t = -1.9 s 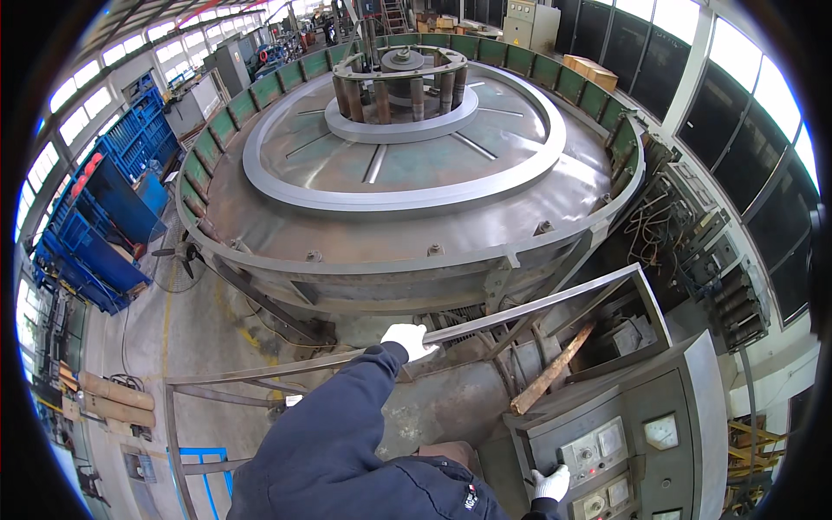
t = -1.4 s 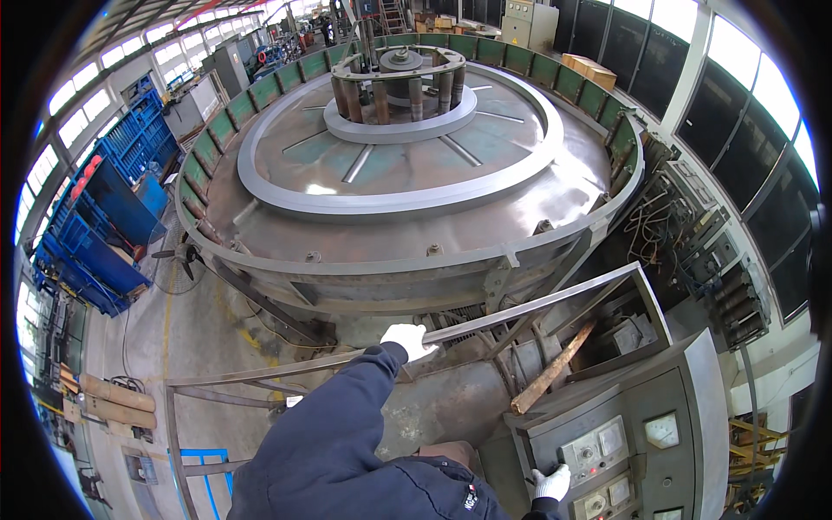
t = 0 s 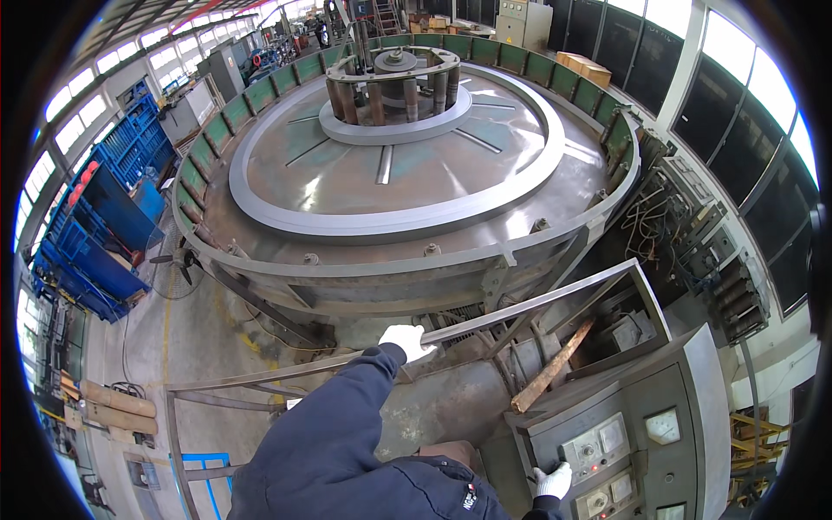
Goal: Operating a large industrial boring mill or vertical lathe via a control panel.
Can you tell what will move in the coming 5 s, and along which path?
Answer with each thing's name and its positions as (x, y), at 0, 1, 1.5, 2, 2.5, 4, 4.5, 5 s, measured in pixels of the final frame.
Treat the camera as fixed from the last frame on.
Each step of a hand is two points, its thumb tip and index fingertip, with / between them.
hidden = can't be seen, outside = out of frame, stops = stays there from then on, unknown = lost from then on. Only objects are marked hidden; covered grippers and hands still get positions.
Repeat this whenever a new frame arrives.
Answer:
left hand: (435, 347)/(417, 339) (433, 349)/(415, 337) (432, 348)/(414, 336) (433, 348)/(414, 336) (429, 348)/(411, 335) (426, 333)/(408, 319) (426, 345)/(410, 331) (431, 348)/(413, 335)

